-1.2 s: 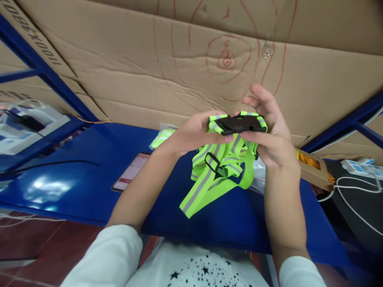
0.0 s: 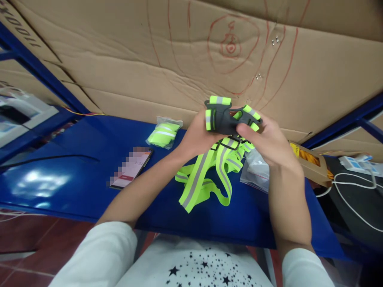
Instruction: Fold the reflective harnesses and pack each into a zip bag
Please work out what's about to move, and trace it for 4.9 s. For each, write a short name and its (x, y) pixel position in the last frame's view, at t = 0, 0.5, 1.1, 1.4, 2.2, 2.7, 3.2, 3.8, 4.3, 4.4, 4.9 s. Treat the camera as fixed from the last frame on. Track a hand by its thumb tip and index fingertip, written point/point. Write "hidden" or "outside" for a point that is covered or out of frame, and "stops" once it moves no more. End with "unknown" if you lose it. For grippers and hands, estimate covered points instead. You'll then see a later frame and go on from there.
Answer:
neon yellow reflective harness: (218, 151) (225, 153) (224, 143) (224, 139) (222, 144) (226, 138) (223, 130) (195, 108) (166, 89) (167, 90) (182, 90)
left hand: (241, 134)/(234, 112) (240, 142)/(242, 138) (238, 137)/(233, 112) (239, 128)/(234, 119) (231, 131)/(243, 130) (223, 138)/(237, 118) (220, 102)/(240, 108) (178, 92)/(208, 64) unknown
right hand: (234, 130)/(228, 110) (245, 136)/(239, 119) (234, 122)/(233, 108) (232, 118)/(233, 109) (241, 138)/(223, 119) (239, 134)/(235, 118) (240, 126)/(232, 110) (208, 143)/(198, 135) (206, 162)/(195, 154) (205, 160)/(194, 151) (211, 134)/(210, 134)

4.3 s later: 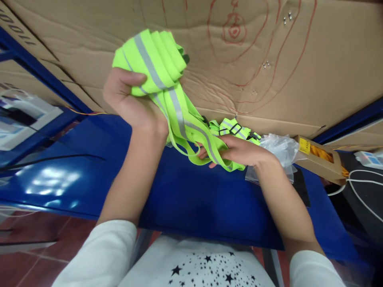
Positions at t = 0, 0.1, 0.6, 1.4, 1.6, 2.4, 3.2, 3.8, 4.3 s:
neon yellow reflective harness: (163, 84) (163, 84) (180, 84) (231, 131) (238, 133) (238, 137) (241, 135) (241, 135) (221, 117)
right hand: (209, 162)/(197, 154) (207, 159)/(196, 151) (213, 132)/(212, 132) (230, 130)/(240, 97) (239, 122)/(253, 96) (250, 124)/(246, 117) (238, 138)/(236, 110) (238, 134)/(238, 103) (235, 136)/(216, 112)

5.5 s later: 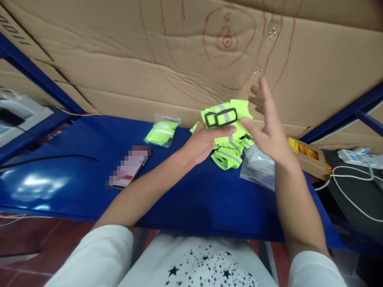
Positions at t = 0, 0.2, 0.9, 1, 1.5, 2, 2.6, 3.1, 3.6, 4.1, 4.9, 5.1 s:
neon yellow reflective harness: (226, 120) (207, 134) (214, 174) (214, 172) (213, 172) (209, 164) (215, 172) (218, 178) (216, 179) (223, 181) (215, 191) (209, 198)
clear zip bag: hidden hidden (232, 147) (233, 146) (233, 150) (227, 157) (229, 165) (227, 173) (226, 175) (225, 182) (214, 189) (210, 192)
left hand: (239, 127)/(235, 116) (219, 142)/(218, 127) (218, 187)/(222, 170) (218, 186)/(222, 170) (217, 183)/(220, 167) (217, 170)/(218, 163) (212, 174)/(219, 164) (212, 179)/(221, 179) (211, 177)/(220, 169) (221, 192)/(221, 176) (220, 174)/(227, 171) (218, 170)/(226, 176)
right hand: (245, 121)/(253, 84) (260, 171)/(258, 162) (237, 168)/(233, 169) (234, 168)/(231, 171) (234, 168)/(233, 168) (221, 178)/(218, 174) (227, 178)/(231, 175) (228, 177)/(228, 176) (227, 183)/(221, 179) (219, 200)/(223, 167) (225, 200)/(217, 177) (223, 206)/(216, 184)

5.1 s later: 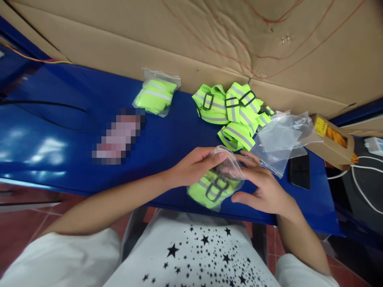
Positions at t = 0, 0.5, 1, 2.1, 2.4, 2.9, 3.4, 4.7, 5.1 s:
neon yellow reflective harness: (214, 187) (222, 178) (220, 178) (223, 192) (224, 197) (224, 200) (222, 201) (110, 81) (110, 81)
clear zip bag: (215, 180) (225, 170) (223, 167) (225, 183) (225, 190) (224, 194) (222, 197) (108, 77) (108, 77)
left hand: (230, 155)/(236, 162) (224, 146)/(232, 150) (216, 134)/(226, 143) (230, 173)/(235, 155) (231, 184)/(239, 158) (229, 166)/(228, 162) (230, 167)/(226, 168) (104, 19)/(95, 14) (214, 135)/(218, 119)
right hand: (231, 197)/(224, 172) (246, 161)/(248, 161) (253, 152)/(253, 155) (240, 163)/(240, 164) (237, 166)/(239, 168) (232, 167)/(232, 167) (231, 170)/(229, 168) (250, 151)/(246, 146) (233, 151)/(241, 131)

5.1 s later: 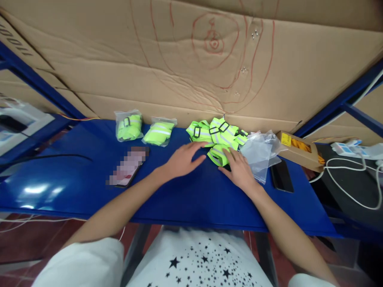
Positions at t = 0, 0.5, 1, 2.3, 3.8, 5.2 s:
neon yellow reflective harness: (219, 155) (205, 169) (211, 164) (198, 171) (193, 175) (194, 171)
left hand: (202, 154)/(204, 142) (207, 168)/(205, 153) (207, 183)/(218, 177) (182, 152)/(188, 147) (195, 159)/(201, 156) (202, 202)/(202, 194)
right hand: (221, 166)/(224, 150) (205, 194)/(200, 174) (221, 171)/(219, 157) (209, 201)/(203, 186) (212, 205)/(211, 199) (207, 206)/(206, 184)

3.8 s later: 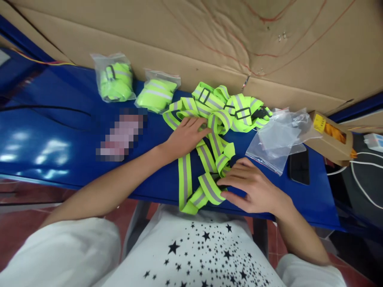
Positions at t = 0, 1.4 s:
left hand: (203, 135)/(210, 132) (208, 185)/(209, 176)
right hand: (222, 194)/(220, 187) (213, 189)/(215, 167)

